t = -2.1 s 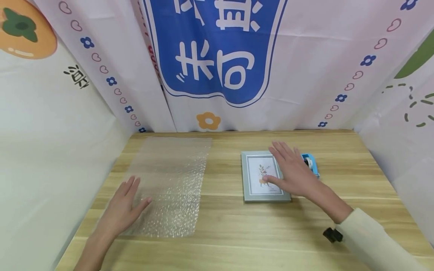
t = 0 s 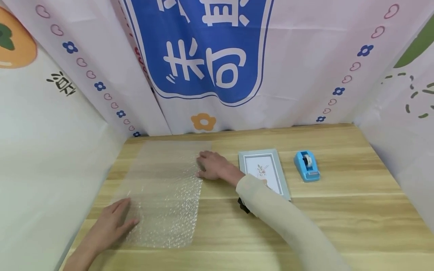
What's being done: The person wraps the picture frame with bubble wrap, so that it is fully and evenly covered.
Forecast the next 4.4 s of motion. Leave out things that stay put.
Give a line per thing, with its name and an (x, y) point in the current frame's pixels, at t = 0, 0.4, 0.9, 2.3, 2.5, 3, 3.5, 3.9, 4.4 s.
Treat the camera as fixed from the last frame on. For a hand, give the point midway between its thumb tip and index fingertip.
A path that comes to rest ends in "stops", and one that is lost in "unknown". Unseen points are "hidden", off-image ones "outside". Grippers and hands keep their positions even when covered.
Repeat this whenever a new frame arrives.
clear bubble wrap sheet: (161, 190) (167, 191) (170, 195) stops
left hand: (128, 209) (129, 208) (131, 206) (134, 199) (134, 198) (137, 191) (168, 181) (196, 177) (222, 174)
right hand: (191, 167) (196, 171) (202, 180) (207, 192) (207, 192) (208, 189) (221, 184) (238, 179) (261, 173)

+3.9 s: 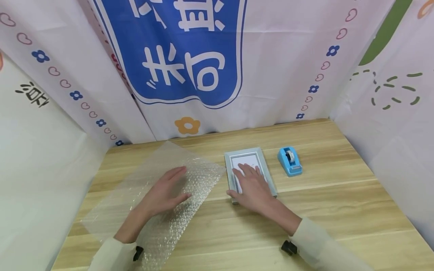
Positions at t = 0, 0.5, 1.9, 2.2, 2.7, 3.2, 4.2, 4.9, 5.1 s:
gray-green picture frame: (250, 173) (250, 173) (249, 175) (249, 174) (241, 166) (230, 158) (193, 157) (162, 167) (156, 170)
left hand: (183, 181) (208, 176) (226, 172) (227, 171) (217, 160) (204, 155) (167, 156) (136, 166) (130, 168)
right hand: (224, 180) (247, 171) (256, 168) (256, 167) (250, 162) (241, 156) (205, 155) (174, 164) (168, 166)

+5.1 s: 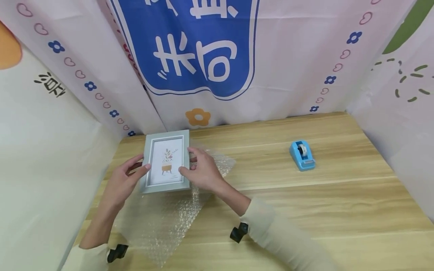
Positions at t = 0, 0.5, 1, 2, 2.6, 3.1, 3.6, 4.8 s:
clear bubble wrap sheet: (168, 192) (168, 192) (168, 192) (168, 192) (168, 192) (168, 192) (168, 190) (207, 186)
gray-green picture frame: (167, 161) (152, 167) (156, 172) (167, 178) (166, 179) (166, 179) (166, 179) (206, 171)
left hand: (142, 159) (128, 164) (134, 167) (147, 173) (133, 178) (132, 194) (136, 198) (175, 189)
right hand: (178, 157) (163, 166) (166, 170) (174, 175) (185, 171) (194, 175) (201, 180) (241, 171)

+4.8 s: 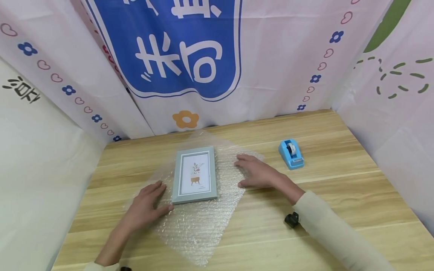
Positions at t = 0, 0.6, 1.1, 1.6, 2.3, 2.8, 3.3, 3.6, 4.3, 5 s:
clear bubble wrap sheet: (197, 190) (213, 186) stops
gray-green picture frame: (195, 175) (210, 171) stops
left hand: (163, 195) (178, 193) (180, 174) (189, 167) (188, 168) (187, 169) (186, 171) (187, 171) (186, 174) (183, 174)
right hand: (231, 173) (245, 171) (234, 163) (224, 167) (224, 168) (227, 168) (231, 167) (230, 167) (230, 171) (234, 176)

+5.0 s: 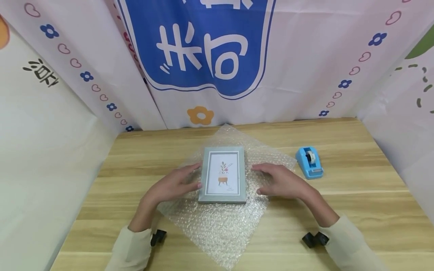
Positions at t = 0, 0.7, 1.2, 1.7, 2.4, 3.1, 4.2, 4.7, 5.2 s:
left hand: (196, 173) (184, 189) (178, 200) (180, 212) (181, 214) (179, 203) (194, 198) (198, 197) (197, 189)
right hand: (249, 180) (250, 195) (249, 207) (249, 210) (248, 211) (245, 212) (246, 193) (243, 199) (235, 203)

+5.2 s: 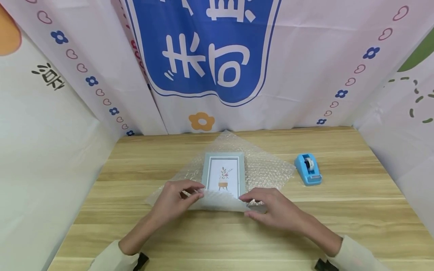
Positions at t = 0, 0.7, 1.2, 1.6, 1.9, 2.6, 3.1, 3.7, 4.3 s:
left hand: (198, 192) (198, 182) (199, 177) (200, 176) (200, 177) (202, 176) (208, 174) stops
right hand: (236, 206) (237, 190) (238, 183) (238, 182) (238, 182) (230, 182) (227, 179) (226, 176) (222, 185)

